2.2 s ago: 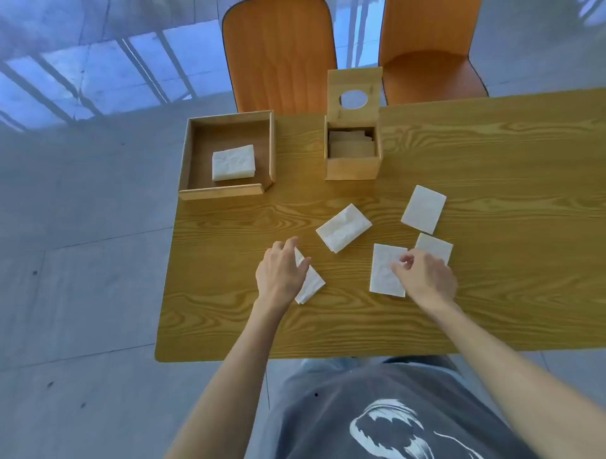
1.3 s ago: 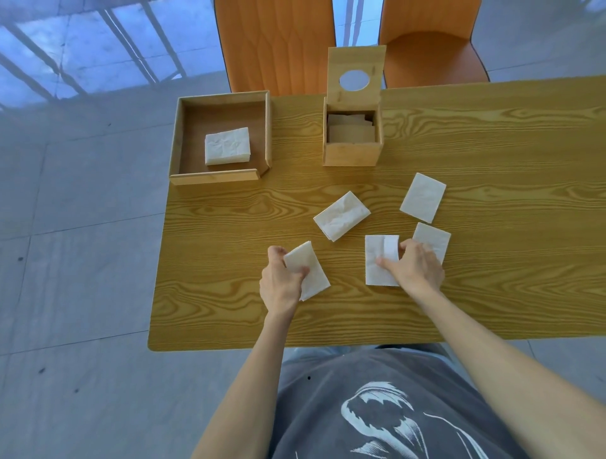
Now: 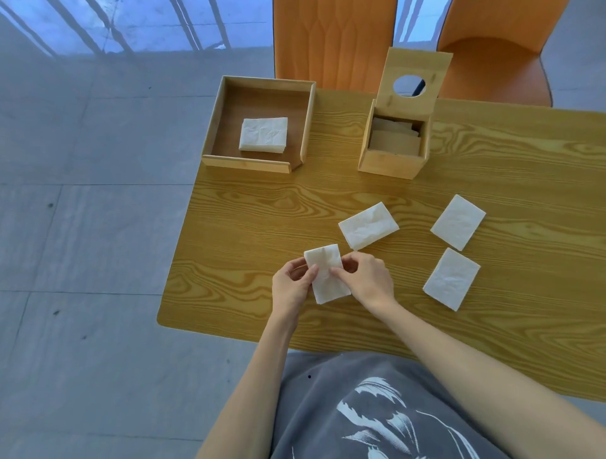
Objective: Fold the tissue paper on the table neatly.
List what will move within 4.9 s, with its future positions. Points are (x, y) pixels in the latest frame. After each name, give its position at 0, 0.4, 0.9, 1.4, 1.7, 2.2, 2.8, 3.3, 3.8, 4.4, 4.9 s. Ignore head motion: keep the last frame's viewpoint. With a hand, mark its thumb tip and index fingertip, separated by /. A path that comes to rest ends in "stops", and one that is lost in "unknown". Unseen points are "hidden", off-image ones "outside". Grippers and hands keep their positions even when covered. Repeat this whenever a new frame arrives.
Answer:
folded white tissue: (325, 274) (324, 273) (325, 275) (327, 275) (323, 277) (322, 277) (343, 272) (384, 270) stops
folded white tissue: (368, 225) (356, 230) (371, 245) (383, 263) (351, 259) (327, 272) (344, 272) (383, 269) (385, 271) (385, 270) (380, 269)
folded white tissue: (451, 279) (451, 279) (451, 279) (451, 279) (451, 279) (451, 279) (451, 279) (451, 279) (458, 279) (457, 276) (427, 265)
left hand: (316, 264)/(311, 260) (314, 264)/(306, 259) (313, 266)/(307, 260) (308, 265)/(306, 260) (307, 264)/(307, 261) (306, 264)/(308, 262) (335, 265)/(327, 254) (374, 260)/(367, 248) stops
right hand: (331, 266)/(339, 264) (362, 217)/(357, 205) (370, 239)/(379, 227) (392, 256)/(390, 261) (355, 256)/(356, 254) (332, 266)/(337, 263) (361, 261)/(369, 260) (463, 278)/(467, 282) (453, 273)/(466, 283) (453, 273)/(460, 272) (423, 260)/(428, 257)

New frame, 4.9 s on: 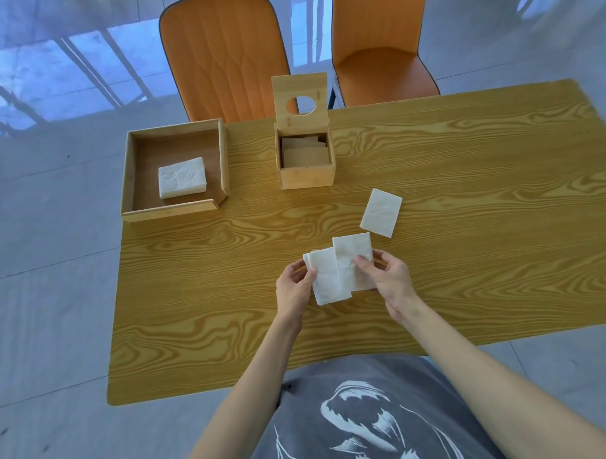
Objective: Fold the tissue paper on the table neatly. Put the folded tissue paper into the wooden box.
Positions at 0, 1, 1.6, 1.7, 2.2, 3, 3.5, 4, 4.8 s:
folded white tissue: (325, 276) (327, 276) (325, 270) (324, 270) (325, 268) (325, 269) (324, 257) (314, 253) (312, 183)
folded white tissue: (354, 262) (330, 271) (328, 263) (328, 263) (328, 264) hidden hidden hidden hidden
folded white tissue: (381, 212) (381, 212) (379, 213) (377, 214) (369, 236) (329, 266) (323, 256) hidden hidden
left hand: (315, 268)/(308, 260) (315, 262)/(307, 258) (312, 255)/(304, 251) (312, 254)/(304, 251) (311, 259)/(305, 252) (308, 256)/(308, 255) (314, 258)/(314, 249) (299, 262)/(297, 240) (290, 175)/(287, 165)
right hand: (355, 257)/(360, 253) (374, 227)/(383, 226) (382, 215)/(391, 221) (380, 218)/(389, 221) (375, 242)/(380, 237) (339, 265)/(338, 261) (330, 255)/(337, 240) (324, 257)/(324, 243) (325, 180)/(327, 165)

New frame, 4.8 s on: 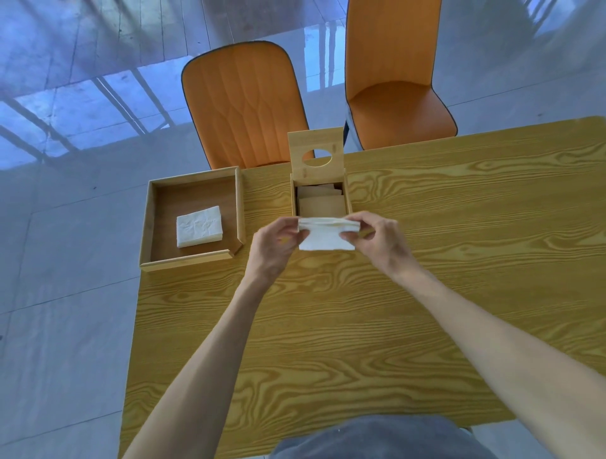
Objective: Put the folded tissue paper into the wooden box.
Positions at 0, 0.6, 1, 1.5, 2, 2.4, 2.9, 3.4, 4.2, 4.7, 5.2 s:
folded white tissue: (328, 234) (320, 204) (321, 210) (321, 208) (336, 206) (336, 206) (336, 206) (336, 206) (336, 206) (336, 206) hidden
stack of white tissues: (199, 226) (199, 226) (199, 226) (199, 226) (199, 226) (199, 226) (195, 226) (196, 230) (196, 236) (250, 202) (317, 193)
left hand: (306, 234)/(302, 221) (300, 191)/(295, 188) (302, 188)/(297, 192) (299, 190)/(292, 189) (197, 218)/(195, 219) (181, 223)/(169, 218) (173, 217)/(162, 222) (183, 235)/(183, 228) (182, 245)/(186, 236) (234, 203)/(232, 194) (294, 184)/(294, 187)
right hand: (342, 237)/(343, 222) (332, 196)/(337, 187) (335, 188)/(338, 190) (337, 188)/(348, 181) (259, 196)/(264, 194) (214, 215)/(211, 226) (207, 221)/(203, 228) (206, 225)/(218, 203) (211, 229)/(207, 222) (267, 200)/(270, 188) (334, 180)/(339, 175)

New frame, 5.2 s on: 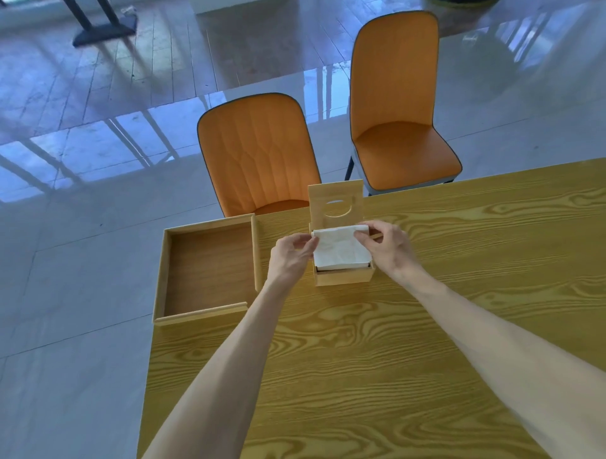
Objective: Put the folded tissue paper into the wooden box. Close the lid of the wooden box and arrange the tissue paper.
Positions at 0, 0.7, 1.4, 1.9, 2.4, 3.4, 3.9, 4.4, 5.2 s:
wooden box lid with oval hole: (336, 205) (336, 205) (336, 205) (339, 218) (342, 236) (341, 250) (333, 251) stops
left hand: (316, 236)/(314, 237) (320, 243)/(306, 234) (317, 245)/(312, 213) (299, 213)/(310, 224) (316, 237)/(315, 235) (319, 262)/(308, 243) (331, 259)/(307, 238) stops
right hand: (357, 232)/(360, 225) (357, 233)/(369, 218) (354, 236)/(365, 208) (377, 204)/(363, 217) (365, 233)/(363, 229) (364, 253)/(371, 237) (335, 248)/(332, 236) (339, 237)/(345, 243) (336, 252)/(338, 242)

